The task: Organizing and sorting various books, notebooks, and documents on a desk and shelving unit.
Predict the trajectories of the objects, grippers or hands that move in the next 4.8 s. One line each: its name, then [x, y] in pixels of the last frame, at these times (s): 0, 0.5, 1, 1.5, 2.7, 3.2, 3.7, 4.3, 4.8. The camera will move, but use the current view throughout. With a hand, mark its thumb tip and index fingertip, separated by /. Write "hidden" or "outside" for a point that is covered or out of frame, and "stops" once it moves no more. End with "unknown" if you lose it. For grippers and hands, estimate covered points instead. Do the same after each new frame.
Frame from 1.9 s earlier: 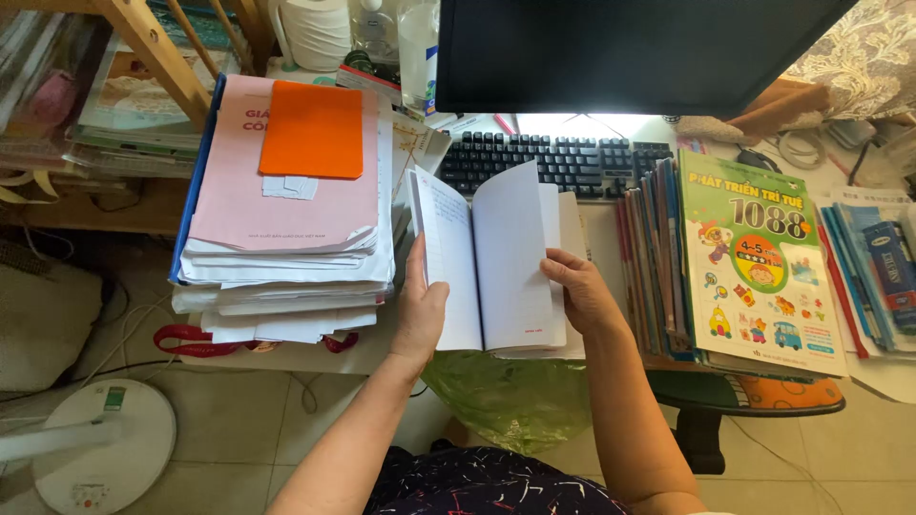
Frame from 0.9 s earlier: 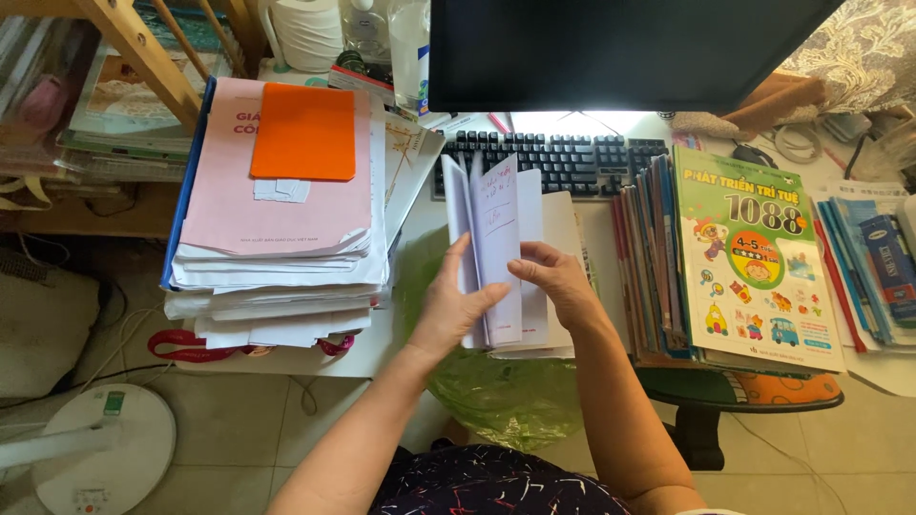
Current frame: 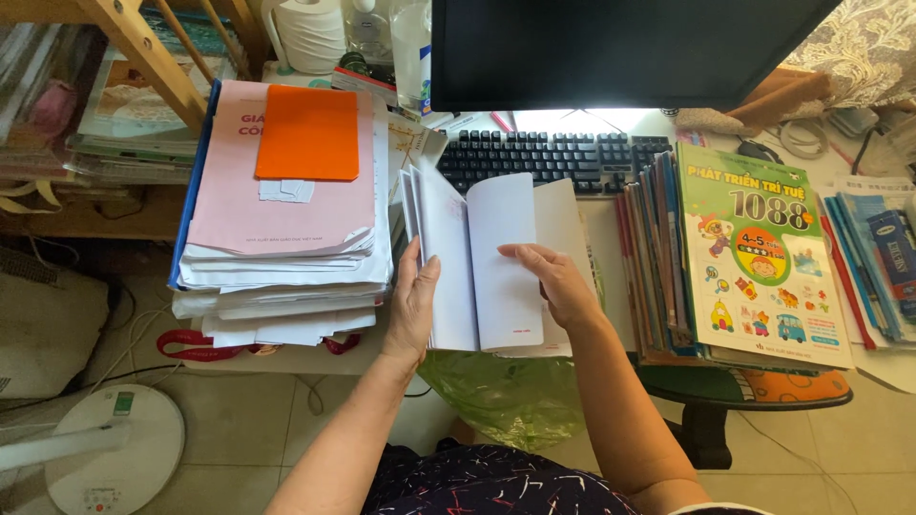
yellow Doraemon notebook: [475, 265] [481, 265] [479, 270] [484, 271] [483, 288] stops
left hand: [432, 259]/[420, 237] [435, 271]/[421, 239] [482, 300]/[475, 258] [468, 263]/[468, 247] [466, 284]/[464, 227] stops
right hand: [519, 248]/[501, 252] [533, 263]/[522, 246] [562, 269]/[551, 247] [553, 269]/[532, 248] [555, 261]/[550, 238] [549, 274]/[543, 255] [550, 275]/[543, 258] [557, 274]/[564, 245] [551, 259]/[549, 260]

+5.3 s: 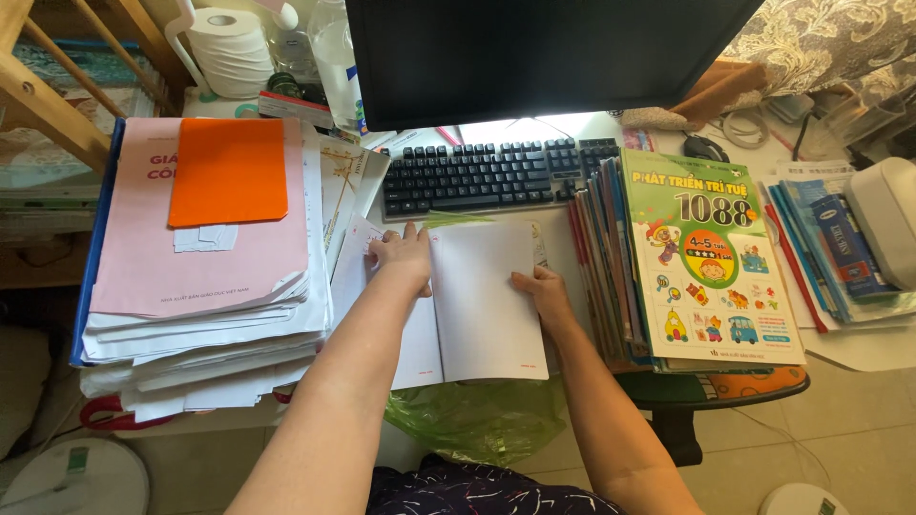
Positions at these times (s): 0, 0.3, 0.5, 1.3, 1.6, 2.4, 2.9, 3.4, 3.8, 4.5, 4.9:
yellow Doraemon notebook: [439, 303] [439, 304] [440, 302] [442, 298] [442, 304] [443, 305] [441, 305] [441, 304] [455, 304] [489, 291] [499, 294]
left hand: [424, 299]/[422, 228] [421, 299]/[420, 229] [422, 300]/[420, 234] [427, 293]/[421, 236] [424, 302]/[422, 234] [421, 300]/[420, 229] [421, 300]/[418, 230] [425, 299]/[419, 233] [437, 292]/[430, 264] [431, 280]/[433, 272] [447, 263]/[472, 271]
right hand: [512, 274]/[511, 276] [512, 276]/[512, 278] [516, 291]/[519, 288] [521, 291]/[534, 286] [510, 262]/[512, 264] [510, 279]/[511, 280] [508, 282]/[506, 282] [525, 301]/[539, 293] [521, 294]/[518, 282] [456, 317]/[456, 274] [481, 302]/[475, 270]

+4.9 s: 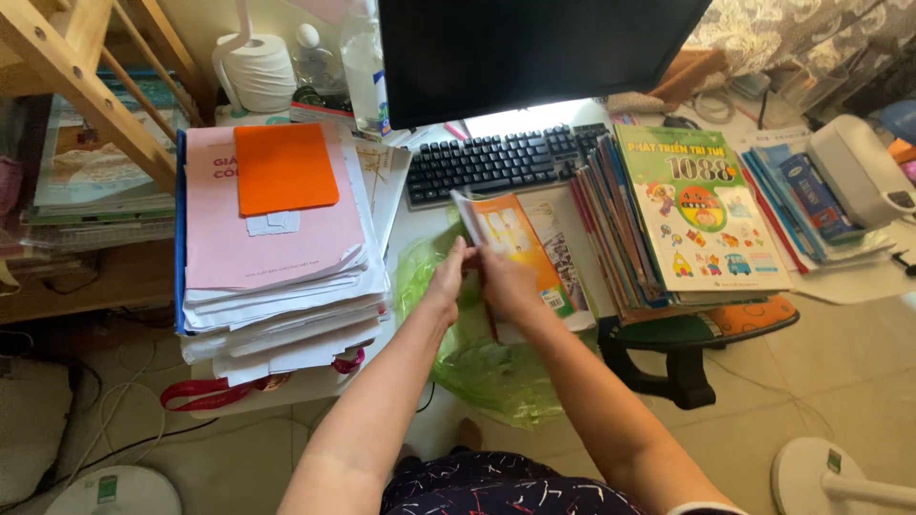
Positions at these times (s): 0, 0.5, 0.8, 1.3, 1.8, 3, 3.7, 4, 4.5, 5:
yellow Doraemon notebook: [512, 260] [486, 191] [255, 252] [3, 352] outside outside outside stops
notebook bundle with snowy landscape cover: [560, 260] [560, 260] [560, 260] [560, 260] [560, 260] [560, 260] [560, 260] [560, 260] [533, 294] [552, 289]
left hand: [460, 241]/[482, 249] [441, 241]/[432, 198] [237, 315]/[201, 265] outside outside outside outside [69, 224]/[84, 203] [297, 261]/[314, 243] [376, 264]/[389, 250]
right hand: [495, 273]/[486, 245] [559, 207]/[567, 122] [408, 256]/[384, 193] [157, 303]/[139, 269] [39, 285]/[40, 248] outside outside [18, 197]/[12, 176] [485, 315]/[517, 283] [506, 300]/[513, 271]

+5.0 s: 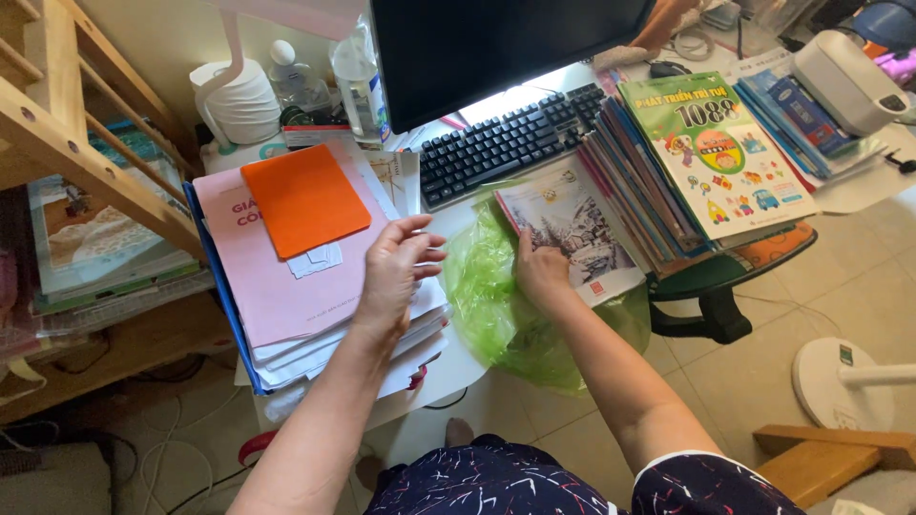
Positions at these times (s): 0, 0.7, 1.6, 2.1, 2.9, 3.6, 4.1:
notebook bundle with snowy landscape cover: [572, 236] [441, 131] [305, 220] [272, 251] [298, 246] [334, 239] [342, 237]
left hand: [422, 236]/[429, 221] [467, 166]/[466, 146] [211, 208]/[268, 180] [240, 208]/[239, 204] [251, 234]/[271, 225] [258, 235]/[274, 233] [274, 239]/[287, 226]
right hand: [530, 257]/[531, 228] [473, 197]/[468, 184] [350, 181]/[331, 186] [283, 254]/[281, 165] [376, 206]/[366, 123] [403, 165]/[374, 173] [406, 165]/[375, 171]

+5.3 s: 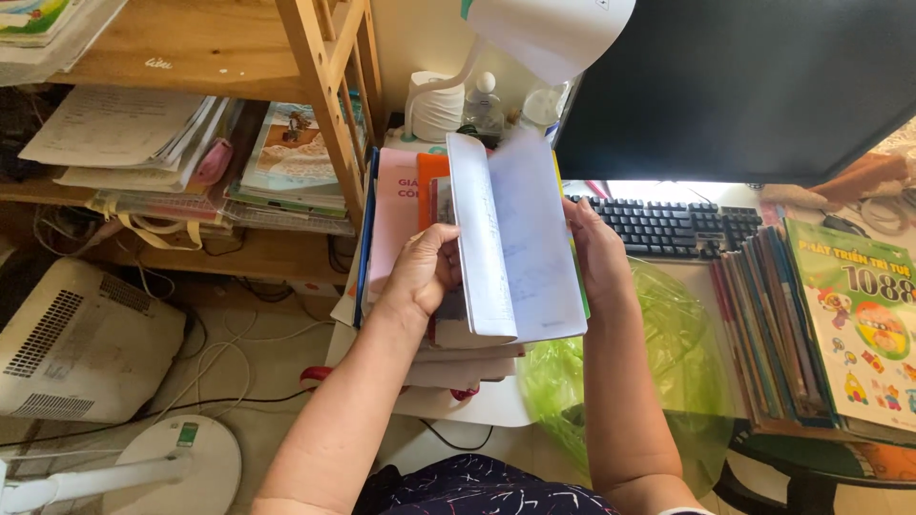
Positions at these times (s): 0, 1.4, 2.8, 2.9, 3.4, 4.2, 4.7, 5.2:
notebook bundle with snowy landscape cover: [508, 240] [464, 244] outside outside outside [28, 97] [52, 29] [37, 27]
left hand: [453, 229]/[462, 229] [404, 227]/[394, 196] [73, 208]/[95, 184] [71, 208]/[95, 187] [68, 214]/[94, 200] [4, 92]/[8, 76] [15, 60]/[18, 43] [36, 75]/[1, 36]
right hand: [582, 200]/[545, 195] [539, 229]/[520, 156] [126, 155]/[133, 168] [98, 168]/[111, 173] outside/[73, 151] [136, 121]/[153, 78] [152, 54]/[173, 43] [142, 83]/[141, 46]

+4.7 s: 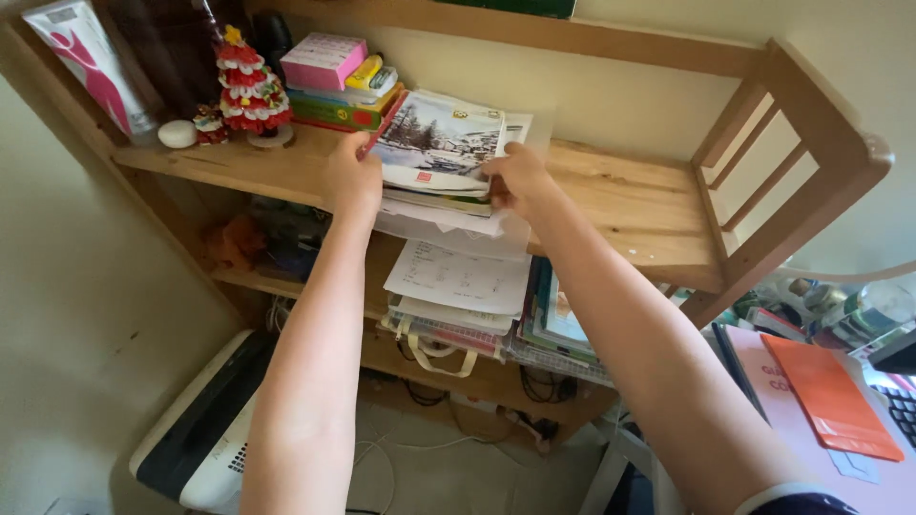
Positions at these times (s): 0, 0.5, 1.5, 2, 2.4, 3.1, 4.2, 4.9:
notebook bundle with snowy landscape cover: [441, 143] [447, 146] hidden hidden [421, 130] stops
orange sleeve with white paper slips: [830, 396] [830, 396] [784, 368] [810, 371] [907, 372] outside [902, 392] [827, 361]
left hand: [374, 156]/[374, 141] [394, 173]/[378, 138] [739, 362]/[732, 340] [746, 362]/[750, 344] [808, 368]/[810, 349] [816, 410]/[815, 383] [824, 368]/[824, 354] [725, 383]/[708, 345]
right hand: [484, 165]/[491, 154] [483, 192]/[488, 161] [772, 390]/[799, 349] [819, 393]/[821, 348] [892, 399]/[889, 382] [908, 394]/[908, 381] [867, 405]/[863, 398] [798, 384]/[774, 342]

